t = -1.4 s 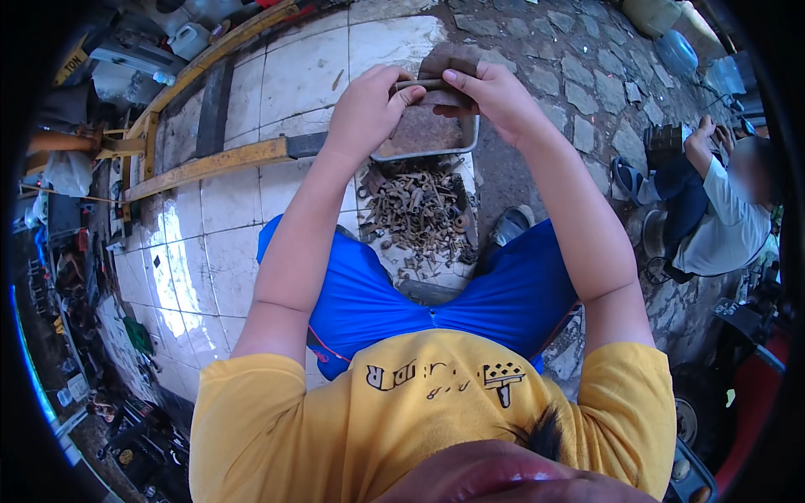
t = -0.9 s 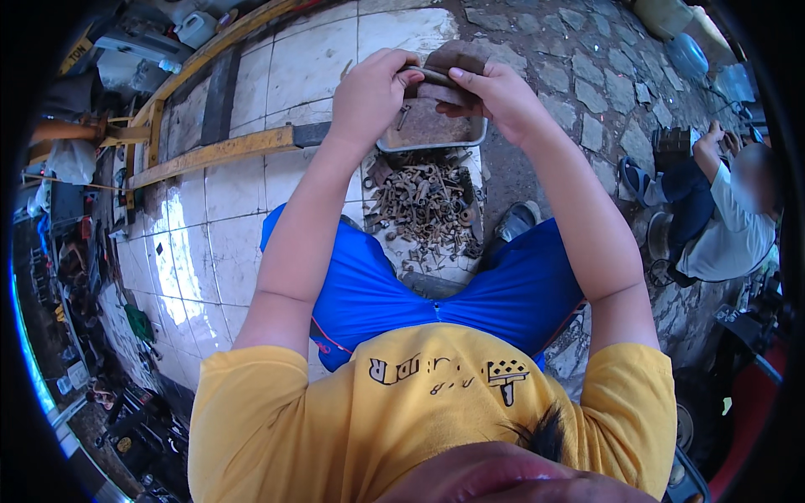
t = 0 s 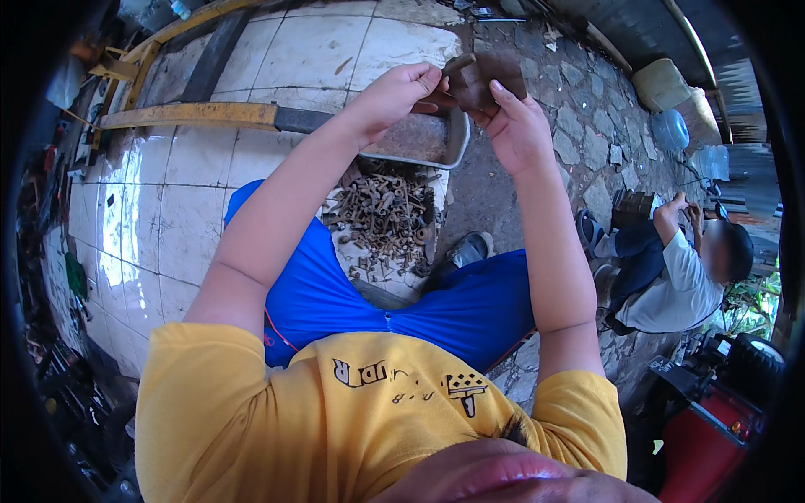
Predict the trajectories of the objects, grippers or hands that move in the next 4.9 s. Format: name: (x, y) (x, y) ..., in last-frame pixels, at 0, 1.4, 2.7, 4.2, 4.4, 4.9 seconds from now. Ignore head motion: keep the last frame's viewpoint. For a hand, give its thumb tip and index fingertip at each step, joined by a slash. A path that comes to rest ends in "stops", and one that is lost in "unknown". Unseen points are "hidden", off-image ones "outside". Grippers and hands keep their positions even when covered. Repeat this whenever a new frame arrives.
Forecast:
metal bolt: (444, 72) (443, 99) stops
brown sandpaper piece: (484, 79) (463, 122) (459, 126) (466, 127) stops
left hand: (439, 69)/(447, 90) (426, 93)/(431, 84) (430, 96)/(443, 83) (428, 98)/(436, 86) (426, 98)/(431, 90) (428, 98)/(429, 88)
right hand: (495, 83)/(484, 71) (472, 111)/(457, 96) (471, 97)/(455, 100) (474, 95)/(459, 97) (476, 96)/(460, 99) (471, 104)/(464, 100)

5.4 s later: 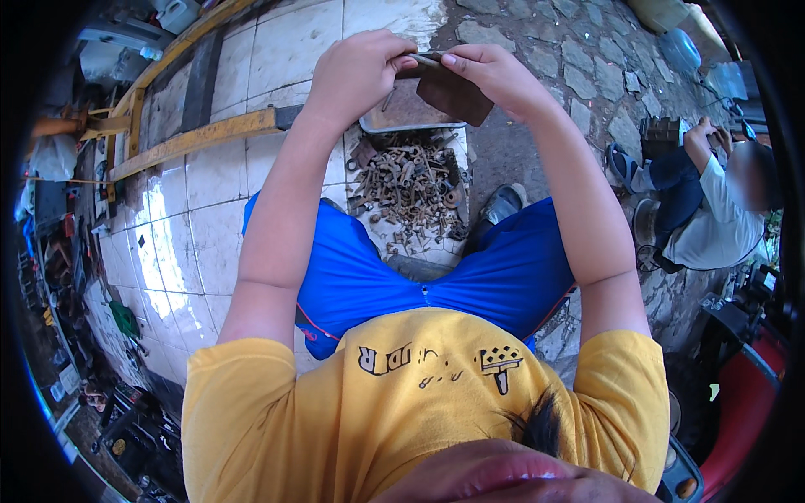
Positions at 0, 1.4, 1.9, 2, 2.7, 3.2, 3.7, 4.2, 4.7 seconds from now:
brown sandpaper piece: (453, 92) (466, 77) (451, 90) (462, 80) (445, 98) (452, 89) (464, 79) (449, 91) (442, 98)
right hand: (442, 64)/(436, 69) (458, 37)/(443, 47) (443, 52)/(434, 62) (449, 47)/(438, 59) (438, 67)/(436, 74) (445, 50)/(435, 65) (450, 48)/(442, 57) (443, 53)/(438, 66) (437, 61)/(430, 68)

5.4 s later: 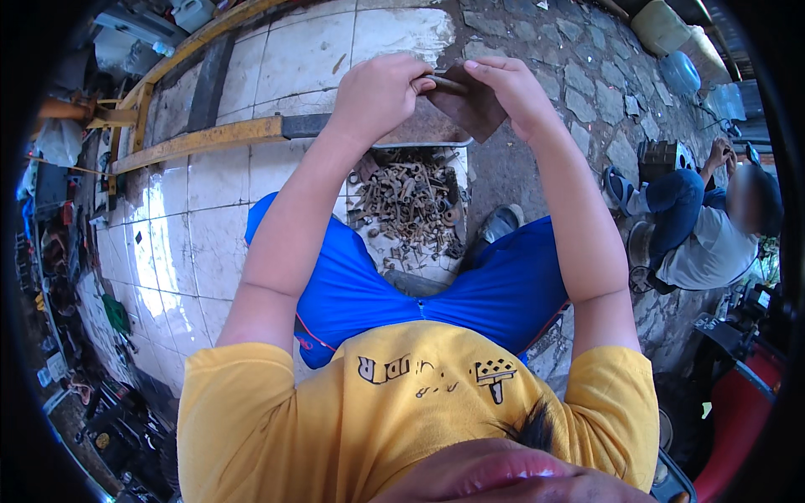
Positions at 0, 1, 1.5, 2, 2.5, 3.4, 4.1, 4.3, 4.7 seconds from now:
brown sandpaper piece: (469, 101) (458, 109) (453, 112) (452, 112) (448, 113) (461, 108) (451, 114) (462, 107) (454, 118)
left hand: (429, 84)/(427, 77) (423, 84)/(424, 74) (427, 82)/(427, 73) (427, 83)/(425, 73) (427, 81)/(425, 72) (438, 89)/(430, 78) (431, 83)/(444, 66) (433, 86)/(447, 68) (431, 93)/(443, 76)
right hand: (466, 62)/(453, 74) (458, 71)/(448, 81) (452, 76)/(443, 84) (455, 73)/(446, 85) (453, 73)/(444, 84) (458, 77)/(453, 75) (443, 80)/(439, 86) (456, 67)/(446, 78) (444, 78)/(443, 89)

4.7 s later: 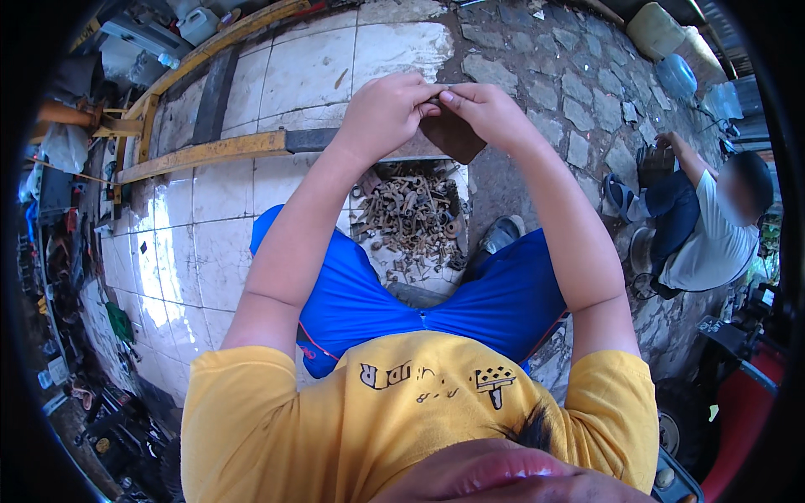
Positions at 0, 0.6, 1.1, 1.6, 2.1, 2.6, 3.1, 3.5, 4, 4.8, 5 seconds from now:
metal bolt: (434, 101) (441, 103) (440, 97) (439, 99) (430, 89) (415, 79) (410, 82) (418, 82) (424, 87) (425, 94) (426, 95)
brown sandpaper piece: (453, 131) (461, 124) (463, 119) (462, 122) (454, 114) (452, 101) (444, 118) (450, 113) (452, 108) (445, 135) (451, 134)
left hand: (430, 107)/(441, 90) (427, 109)/(435, 97) (427, 104)/(436, 92) (426, 106)/(433, 93) (429, 97)/(433, 79) (402, 82)/(403, 70) (412, 83)/(412, 75) (421, 86)/(417, 77) (421, 87)/(416, 86) (426, 104)/(429, 93) (427, 104)/(430, 94)
right hand: (442, 92)/(442, 103) (450, 84)/(442, 99) (450, 88)/(444, 99) (453, 81)/(447, 95) (449, 91)/(447, 88) (451, 74)/(447, 82) (438, 83)/(432, 96) (441, 87)/(438, 85) (443, 89)/(442, 80) (435, 86)/(429, 105) (437, 88)/(430, 106)

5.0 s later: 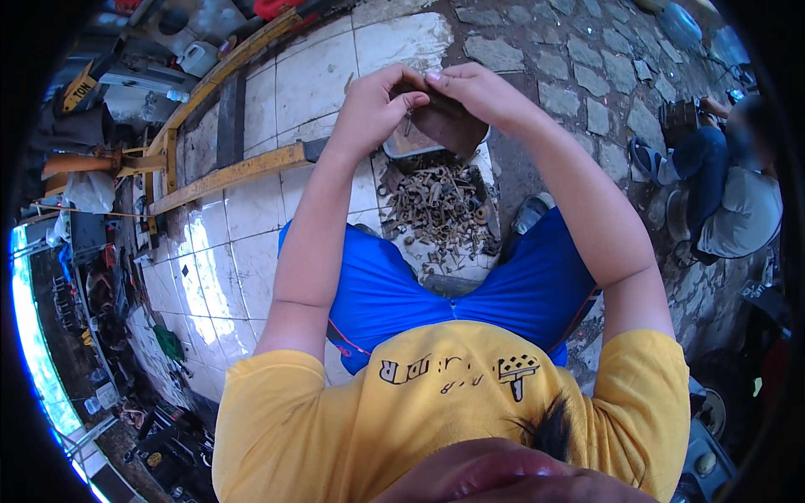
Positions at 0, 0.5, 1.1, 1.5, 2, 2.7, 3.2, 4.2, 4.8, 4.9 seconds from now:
metal bolt: (417, 87) (418, 91) (426, 89) (432, 87) (419, 83) (381, 51) (429, 80) (442, 64) (437, 69) (435, 67)
brown sandpaper piece: (450, 121) (456, 115) (451, 124) (460, 104) (451, 108) (462, 82) (462, 87) (458, 77) (447, 76) (454, 80)
left hand: (419, 96)/(421, 85) (422, 100)/(418, 87) (421, 97)/(415, 81) (419, 94)/(411, 84) (413, 87)/(402, 77) (395, 54)/(403, 49) (429, 87)/(426, 63) (435, 72)/(443, 95) (435, 72)/(438, 98) (431, 72)/(437, 97)
right hand: (425, 77)/(425, 97) (429, 72)/(426, 92) (423, 80)/(426, 93) (437, 64)/(434, 82) (440, 70)/(441, 86) (464, 45)/(454, 63) (459, 48)/(448, 63) (451, 53)/(449, 51) (450, 53)/(450, 56) (461, 45)/(459, 53)

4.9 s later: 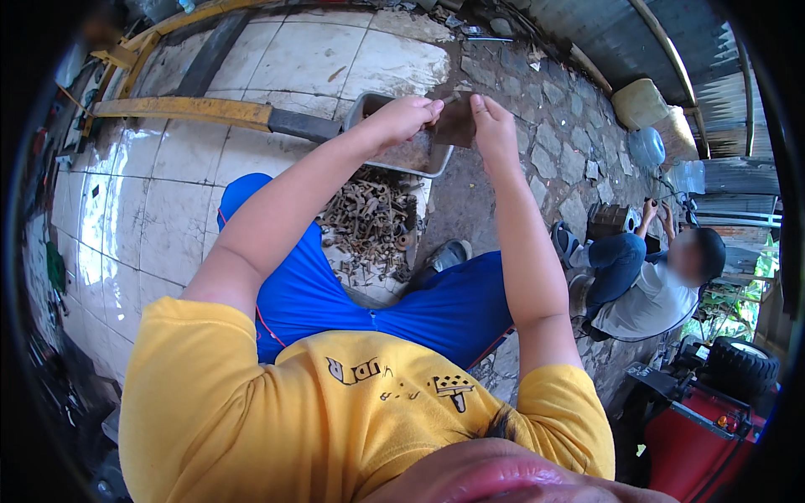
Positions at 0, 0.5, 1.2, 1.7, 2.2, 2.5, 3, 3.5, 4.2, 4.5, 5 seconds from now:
left hand: (443, 103)/(434, 125) (443, 105)/(434, 126) (445, 103)/(428, 115) (437, 99)/(423, 105) (442, 112)/(432, 114) (441, 111)/(430, 111) (442, 114)/(433, 114) (439, 111)/(429, 112) (438, 108)/(425, 110) (439, 107)/(426, 109) (435, 108)/(419, 112)
right hand: (478, 94)/(469, 99) (464, 97)/(457, 100) (469, 98)/(452, 95) (472, 96)/(460, 97) (471, 97)/(462, 105) (472, 96)/(460, 101) (475, 95)/(459, 95) (470, 99)/(453, 98) stops

